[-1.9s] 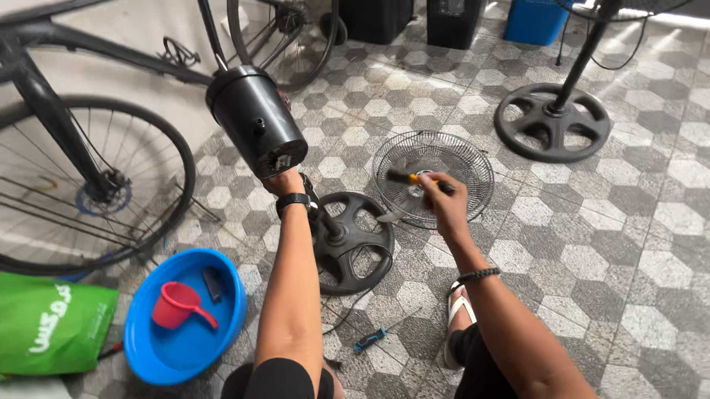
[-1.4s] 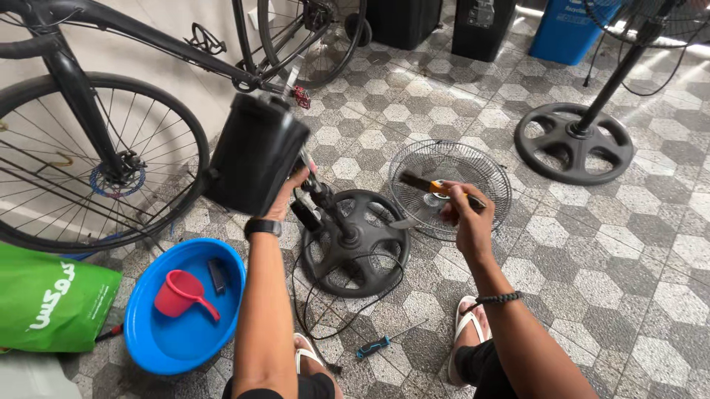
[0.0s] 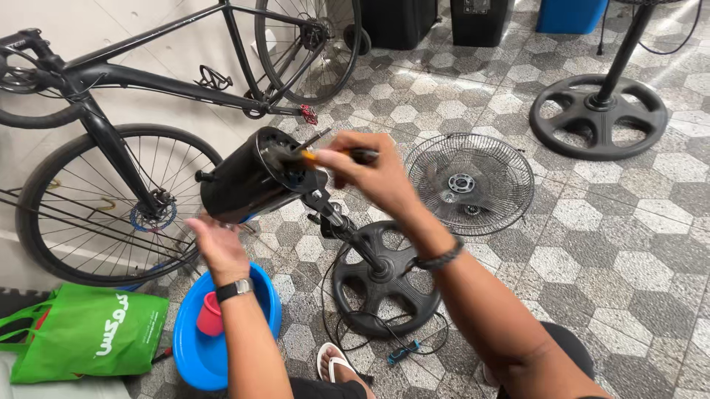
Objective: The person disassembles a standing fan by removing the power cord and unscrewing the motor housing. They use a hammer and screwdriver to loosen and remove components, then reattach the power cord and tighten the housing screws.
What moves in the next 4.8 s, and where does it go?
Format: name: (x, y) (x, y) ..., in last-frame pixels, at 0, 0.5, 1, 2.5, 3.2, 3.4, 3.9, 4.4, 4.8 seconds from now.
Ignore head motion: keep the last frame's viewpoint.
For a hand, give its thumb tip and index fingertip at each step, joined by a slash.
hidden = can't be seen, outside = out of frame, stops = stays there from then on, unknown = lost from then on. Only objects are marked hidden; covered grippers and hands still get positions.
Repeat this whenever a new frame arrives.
black standing fan with bare motor housing: (255, 175) (263, 176) (248, 186) (270, 158) stops
small brush with orange and black handle: (316, 157) (370, 175) (365, 233) (397, 204) (421, 332) (425, 357) (436, 366) stops
blue and black screwdriver: (408, 350) (408, 350) (408, 350) (408, 350) (408, 350) (408, 350) (408, 350) (419, 343) (416, 336)
left hand: (191, 219)/(212, 198) (215, 179)/(230, 194) (210, 185)/(226, 191) (295, 274)/(287, 271) (358, 236)/(339, 223) (355, 242)/(339, 227) (350, 265)/(339, 252) stops
right hand: (332, 153)/(332, 163) (362, 171)/(363, 175) (356, 237)/(358, 242) (386, 227)/(377, 222) (415, 317)/(422, 328) (418, 368)/(432, 362) (422, 313)/(422, 322) (438, 310)/(436, 314) (429, 313)/(431, 315)

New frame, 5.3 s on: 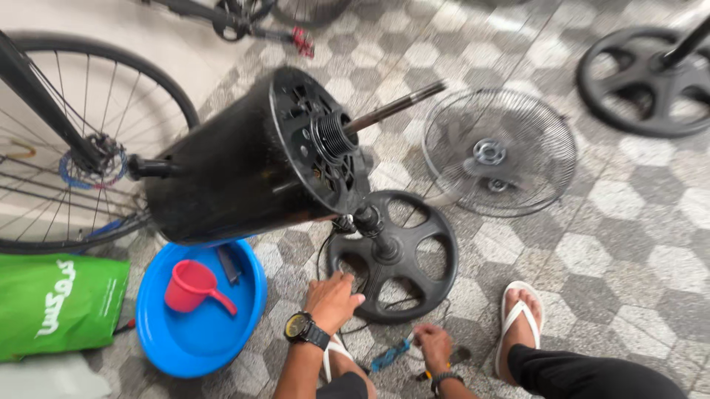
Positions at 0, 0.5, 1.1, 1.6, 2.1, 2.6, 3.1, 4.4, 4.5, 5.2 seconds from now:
black standing fan with bare motor housing: (257, 164) (257, 164) (257, 164) (259, 141) (257, 125) (284, 136) (285, 181) (274, 123) (277, 114) (190, 253)
blue and black screwdriver: (398, 350) (403, 306) (459, 274) (558, 247) (524, 247) (488, 261) (493, 347) (531, 364) (528, 365) outside
left hand: (360, 296)/(349, 280) (394, 302)/(393, 289) (385, 265)/(396, 263) (366, 170)/(343, 170) (335, 222)/(335, 186) (350, 235)/(325, 202) (347, 252)/(325, 222) (312, 182)/(318, 158) (319, 180)/(321, 162) (332, 318)/(365, 329)
right hand: (414, 327)/(412, 329) (404, 326)/(405, 323) (459, 313)/(447, 285) (559, 240)/(567, 196) (522, 243)/(517, 200) (477, 262)/(479, 227) (477, 355)/(474, 297) (508, 362)/(508, 302) (506, 366)/(503, 301) outside

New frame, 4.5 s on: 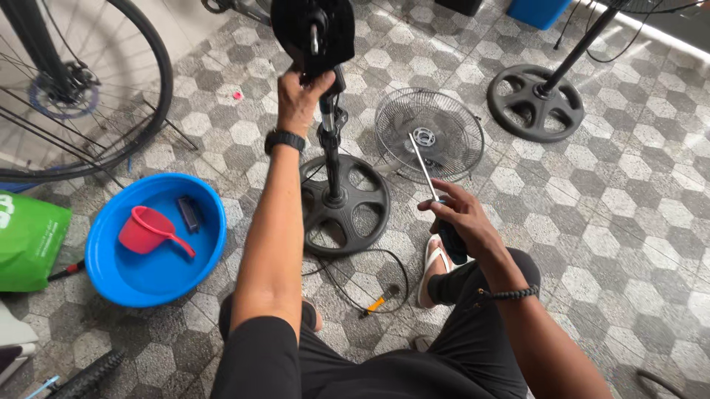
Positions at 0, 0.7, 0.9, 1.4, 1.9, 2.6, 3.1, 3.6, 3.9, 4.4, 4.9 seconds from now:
black standing fan with bare motor housing: (313, 29) (307, 40) (307, 37) (312, 27) (329, 31) (321, 38) stops
blue and black screwdriver: (443, 219) (392, 201) (395, 190) (360, 173) (365, 169) (376, 169) (380, 167) stops
left hand: (332, 76)/(326, 77) (358, 104)/(368, 128) (361, 99)/(371, 122) (323, 66)/(310, 61) (344, 67)/(321, 78) (333, 86)/(321, 76) (337, 94)/(326, 84) (295, 76)/(285, 68) (337, 100)/(326, 87) (353, 97)/(335, 83) (351, 94)/(336, 83)
right hand: (431, 206)/(431, 181) (387, 201)/(379, 147) (379, 250)/(387, 183) (336, 207)/(351, 170) (338, 201)/(353, 162) (346, 204)/(365, 163) (353, 223)/(375, 171) (357, 217)/(376, 165) stops

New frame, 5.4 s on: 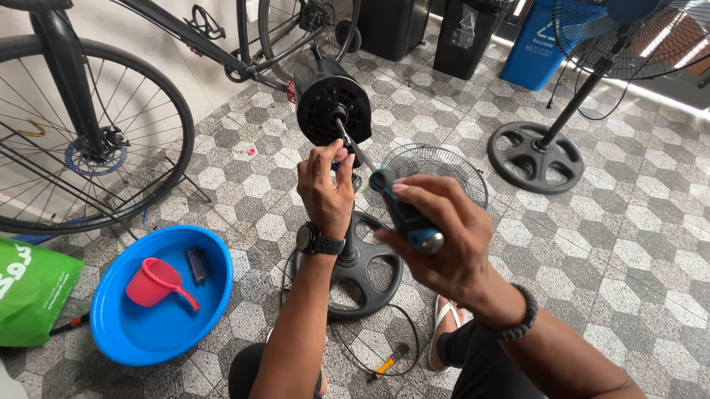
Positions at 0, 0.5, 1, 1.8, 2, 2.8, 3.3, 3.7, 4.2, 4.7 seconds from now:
blue and black screwdriver: (394, 199) (383, 203) (377, 203) (376, 205) (373, 202) (377, 203) (373, 204) (375, 200) (370, 207) (372, 209)
left hand: (350, 154)/(342, 142) (382, 194)/(371, 167) (399, 195)/(370, 163) (388, 191)/(369, 162) (386, 187)/(369, 159) (389, 193)/(370, 162) (392, 191)/(367, 160) (395, 192)/(365, 161) (392, 191)/(364, 163) (394, 187)/(369, 167)
right hand: (373, 241)/(396, 193) (411, 242)/(380, 220) (385, 258)/(384, 219) (389, 256)/(387, 226) (398, 259)/(388, 245) (392, 272)/(399, 242) (393, 265)/(378, 241) (391, 259)/(379, 247) (380, 274)/(380, 245) (371, 265)/(381, 223)

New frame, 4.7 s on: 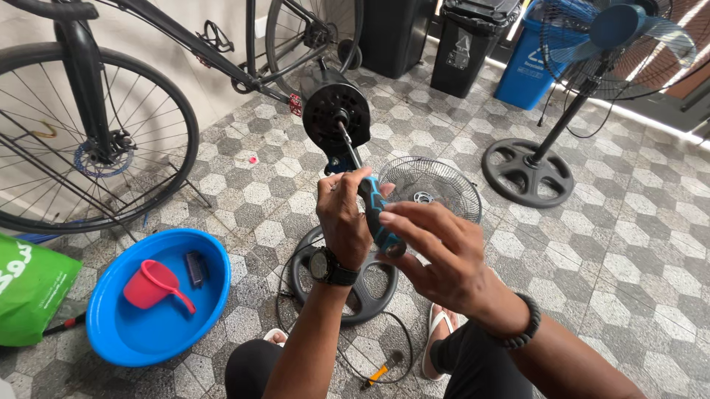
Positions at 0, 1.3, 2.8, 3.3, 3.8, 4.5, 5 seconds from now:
black standing fan with bare motor housing: (335, 111) (356, 171) (350, 164) stops
blue and black screwdriver: (375, 206) (413, 322) (390, 312) (383, 320) (398, 307) (410, 296) (404, 306)
left hand: (395, 188)/(372, 168) (367, 243)/(355, 240) (364, 199)/(350, 200) stops
right hand: (374, 257)/(384, 215) (427, 389)/(429, 373) outside outside outside (422, 383)/(431, 393) (418, 390)/outside

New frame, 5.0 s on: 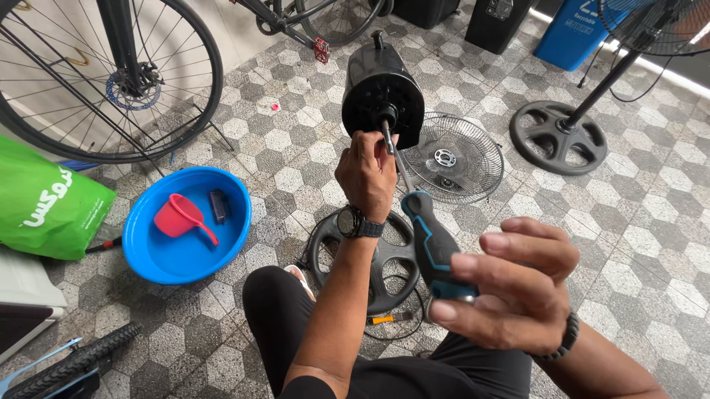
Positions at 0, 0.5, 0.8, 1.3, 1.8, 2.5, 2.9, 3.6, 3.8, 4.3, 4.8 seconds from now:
blue and black screwdriver: (426, 226) (417, 232) (408, 240) (396, 232) (395, 226) (375, 247) (367, 250) (429, 268) (452, 265) (449, 265) (468, 269)
left hand: (395, 137)/(381, 139) (394, 138)/(380, 139) (392, 137)/(379, 139) (396, 150)/(380, 142) (398, 204)/(399, 182) (404, 175)/(387, 172) (399, 176)/(384, 166) (387, 143)/(373, 139) (391, 135)/(377, 143) (389, 139)/(378, 145) (381, 144)/(380, 137)
right hand: (431, 304)/(441, 308) (411, 311)/(414, 320) (400, 317)/(406, 331) (392, 326)/(390, 311) (390, 322)/(381, 306) (385, 261)/(376, 249) (374, 229)/(372, 217) (400, 250)/(411, 228) (415, 241)/(429, 224) (410, 245)/(424, 226) (428, 227)/(444, 214)

